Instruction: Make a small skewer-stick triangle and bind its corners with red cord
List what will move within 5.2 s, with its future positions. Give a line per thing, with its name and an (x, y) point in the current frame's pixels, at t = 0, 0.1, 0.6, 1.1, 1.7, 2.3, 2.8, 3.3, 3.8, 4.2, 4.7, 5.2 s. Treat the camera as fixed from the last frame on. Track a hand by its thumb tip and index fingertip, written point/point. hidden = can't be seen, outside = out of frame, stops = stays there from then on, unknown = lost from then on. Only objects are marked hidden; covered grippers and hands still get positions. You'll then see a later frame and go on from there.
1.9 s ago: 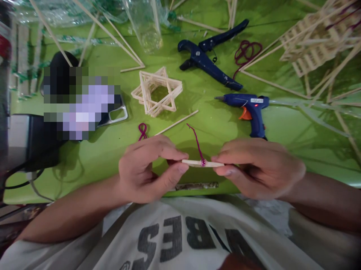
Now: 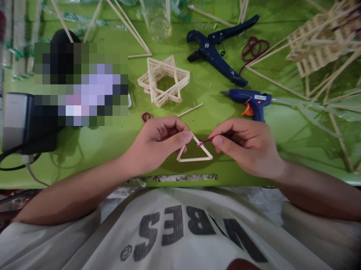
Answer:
small wooden stick triangle: (194, 150) (194, 150) (194, 150) (195, 150) (202, 146) (204, 149) (205, 156) (203, 155) (205, 158) (202, 159) (203, 154) (202, 162)
red cord: (204, 142) (204, 142) (204, 142) (205, 141) (205, 138) (205, 141) (210, 145) (206, 146) (208, 148) (206, 148) (206, 147) (209, 151)
left hand: (200, 137)/(189, 141) (202, 138)/(189, 141) (203, 135)/(190, 141) (202, 136)/(191, 141) (206, 137)/(191, 138) (201, 139)/(194, 144) (208, 154)/(195, 151) (206, 151)/(192, 149) (208, 153)/(194, 151) (206, 154)/(192, 152) (206, 149)/(193, 148) (205, 159)/(194, 155)
right hand: (207, 137)/(210, 144) (208, 137)/(210, 144) (209, 136)/(212, 143) (208, 136)/(212, 143) (203, 145)/(202, 142) (208, 145)/(207, 147) (210, 144)/(214, 145) (204, 151)/(206, 152) (203, 152)/(206, 153) (206, 149)/(205, 152) (203, 156)/(205, 158) (208, 146)/(208, 151)

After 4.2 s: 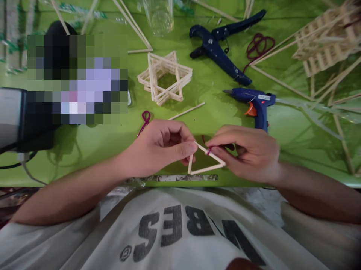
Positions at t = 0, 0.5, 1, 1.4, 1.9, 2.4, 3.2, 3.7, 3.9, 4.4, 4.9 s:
small wooden stick triangle: (204, 160) (205, 156) (204, 164) (205, 155) (203, 167) (204, 149) (204, 151) (205, 160) (205, 153) (204, 159) (203, 144)
red cord: (208, 149) (208, 147) (211, 153) (208, 147) (210, 157) (208, 146) (208, 146) (212, 149) (206, 147) (211, 148) (204, 139)
left hand: (208, 155)/(193, 152) (208, 150)/(195, 149) (207, 160)/(196, 156) (207, 149)/(195, 149) (203, 162)/(195, 160) (206, 147)/(193, 144) (206, 147)/(194, 146) (207, 156)/(196, 153) (207, 151)/(194, 147) (206, 156)/(196, 152) (204, 138)/(191, 139)
right hand: (208, 150)/(207, 153) (204, 157)/(207, 159) (210, 147)/(210, 152) (206, 154)/(207, 159) (211, 147)/(208, 155) (206, 153)/(204, 159) (201, 155)/(202, 157) (213, 142)/(211, 147) (201, 156)/(202, 158) (213, 141)/(211, 149) (204, 142)/(204, 137)

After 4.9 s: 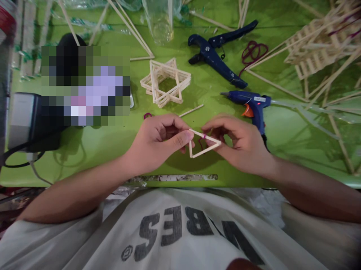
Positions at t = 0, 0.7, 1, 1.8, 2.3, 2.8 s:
small wooden stick triangle: (201, 143) (202, 141) (200, 139) (204, 140) (209, 147) (203, 143)
left hand: (202, 137)/(190, 138) (208, 140)/(189, 138) (205, 137)/(190, 138) (200, 147)/(197, 146) (205, 166)/(205, 168) (196, 141)/(193, 141)
right hand: (203, 141)/(203, 137) (211, 136)/(214, 147) (210, 135)/(211, 140) (206, 143)/(223, 142) (210, 142)/(215, 147) (220, 132)/(219, 132)

